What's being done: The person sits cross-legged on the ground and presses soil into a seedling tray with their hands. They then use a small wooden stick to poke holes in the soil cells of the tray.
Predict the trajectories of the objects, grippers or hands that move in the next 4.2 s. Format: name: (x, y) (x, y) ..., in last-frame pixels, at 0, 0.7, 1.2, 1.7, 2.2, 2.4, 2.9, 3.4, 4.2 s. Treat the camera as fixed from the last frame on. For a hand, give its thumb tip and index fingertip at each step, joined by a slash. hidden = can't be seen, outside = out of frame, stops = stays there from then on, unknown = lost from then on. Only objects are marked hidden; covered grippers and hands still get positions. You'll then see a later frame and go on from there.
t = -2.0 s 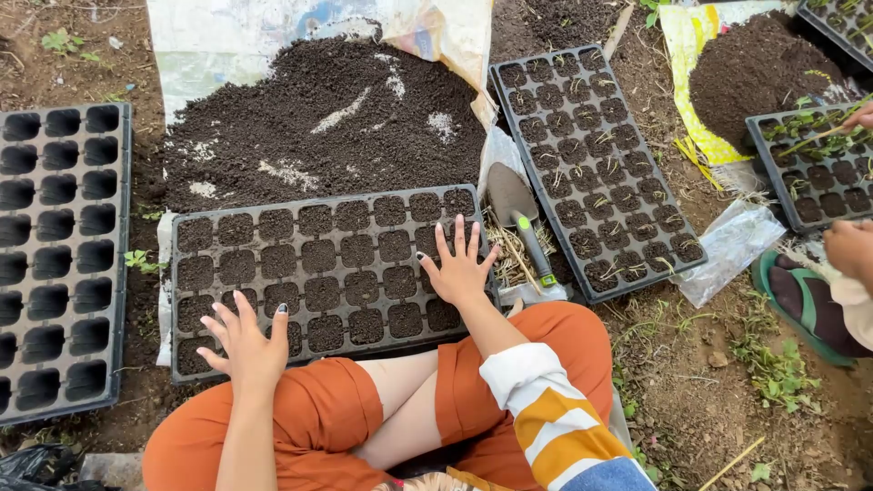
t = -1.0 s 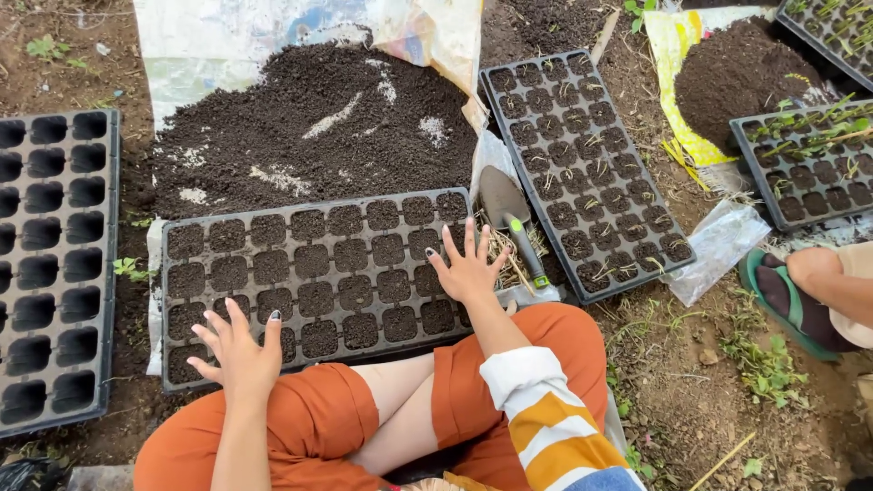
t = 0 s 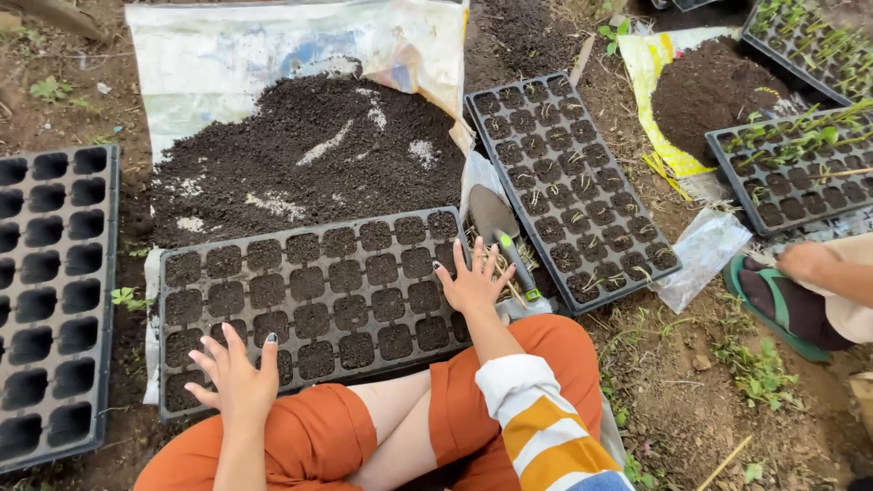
right hand: (437, 266)/(459, 239) (433, 269)/(457, 245) (424, 234)/(445, 203) (410, 243)/(422, 218) (418, 242)/(433, 215) (417, 243)/(433, 217) (416, 243)/(438, 217) (420, 240)/(444, 217) (388, 257)/(405, 219)

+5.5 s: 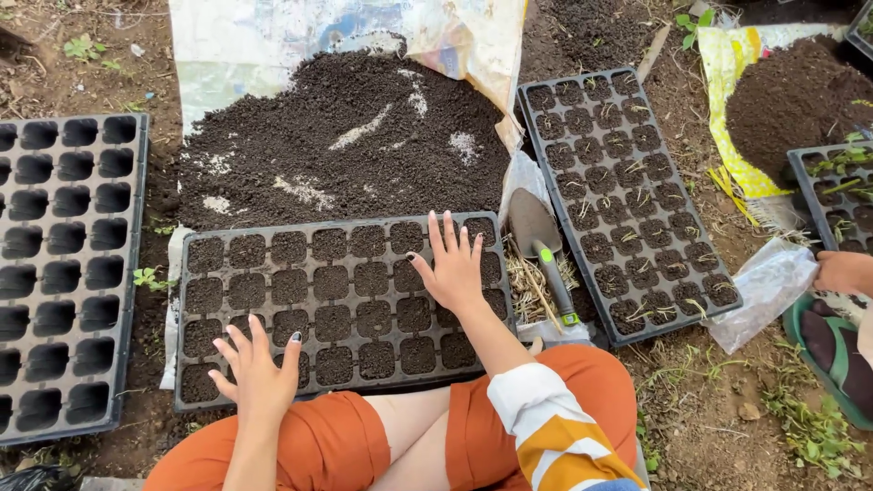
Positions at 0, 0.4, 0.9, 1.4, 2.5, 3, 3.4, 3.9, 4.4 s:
left hand: (293, 338)/(251, 318) (294, 338)/(253, 317) (292, 339)/(251, 319) (292, 338)/(252, 317) (294, 337)/(253, 318) (295, 333)/(254, 315) (298, 334)/(260, 313) (304, 334)/(267, 312) (305, 331)/(268, 309)
right hand: (412, 254)/(431, 214) (404, 262)/(426, 224) (410, 259)/(432, 222) (417, 256)/(441, 222) (393, 267)/(409, 228) (374, 266)/(397, 227) (356, 265)/(392, 228) (337, 269)/(357, 229) (331, 265)/(358, 224)

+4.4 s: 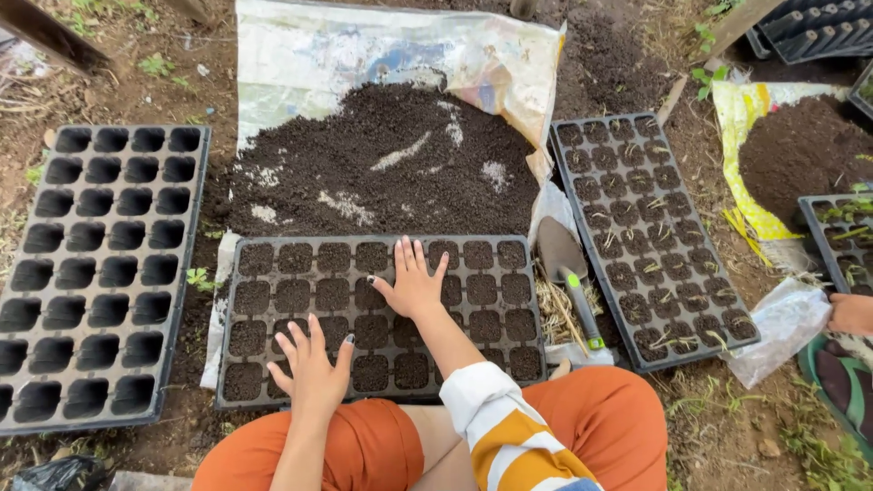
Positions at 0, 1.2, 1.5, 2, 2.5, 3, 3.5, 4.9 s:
left hand: (346, 339)/(310, 317) (347, 341)/(312, 318) (350, 338)/(315, 317) (400, 302)/(381, 273) (413, 280)/(380, 247) (411, 271)/(377, 244) (397, 261)/(370, 240) (462, 271)/(438, 248)
right hand: (373, 278)/(399, 242) (376, 280)/(399, 246) (370, 276)/(395, 246) (566, 310)/(550, 295) (542, 326)/(533, 314) stops

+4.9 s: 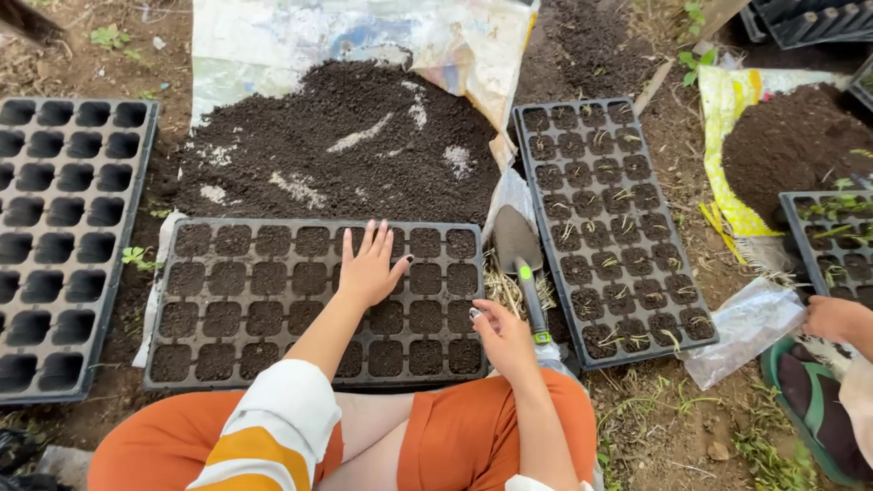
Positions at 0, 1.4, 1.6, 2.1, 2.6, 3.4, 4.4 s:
left hand: (410, 259)/(391, 234) (488, 277)/(467, 242) (493, 268)/(470, 239) (392, 253)/(365, 225) (351, 251)/(323, 235) (329, 244)/(300, 231) (315, 255)/(282, 230)

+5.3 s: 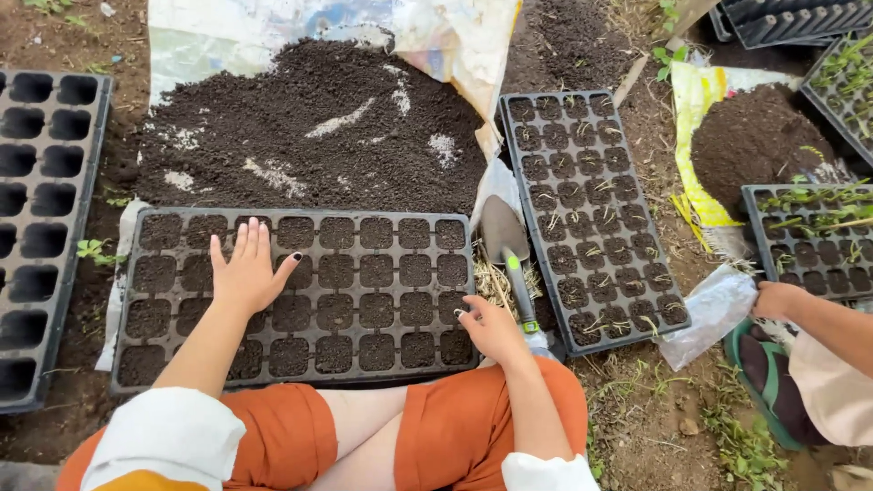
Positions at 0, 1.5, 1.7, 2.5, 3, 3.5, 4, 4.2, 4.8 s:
left hand: (297, 253)/(266, 227) (261, 237)/(230, 208) (240, 227)/(195, 205) (247, 238)/(211, 223) (250, 238)/(225, 220) (196, 233)/(165, 214) (220, 240)/(181, 212) (202, 231)/(158, 213) (220, 239)/(175, 223)
right hand: (463, 314)/(464, 299) (467, 312)/(467, 297) (469, 311)/(469, 296) (468, 311)/(470, 297) (467, 309)/(471, 297) (470, 312)/(471, 298) (483, 302)/(478, 302) (511, 302)/(507, 296) (530, 278)/(588, 265)

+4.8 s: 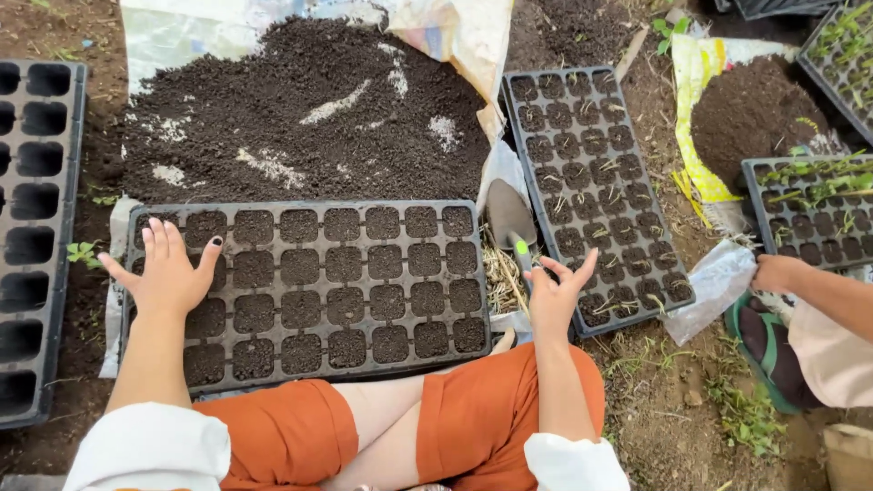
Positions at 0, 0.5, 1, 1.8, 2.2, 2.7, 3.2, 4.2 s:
left hand: (216, 239)/(165, 223) (209, 225)/(170, 209) (210, 227)/(169, 212) (214, 226)/(171, 210) (205, 226)/(161, 212) (216, 230)/(170, 206) (349, 349)/(321, 279) (355, 336)/(319, 282)
right hand: (540, 266)/(597, 251) (534, 268)/(587, 247) (571, 260)/(628, 280) (496, 316)/(498, 327) (496, 315)/(499, 324) (496, 309)/(491, 317) (492, 312)/(490, 306) (792, 175)/(762, 160)

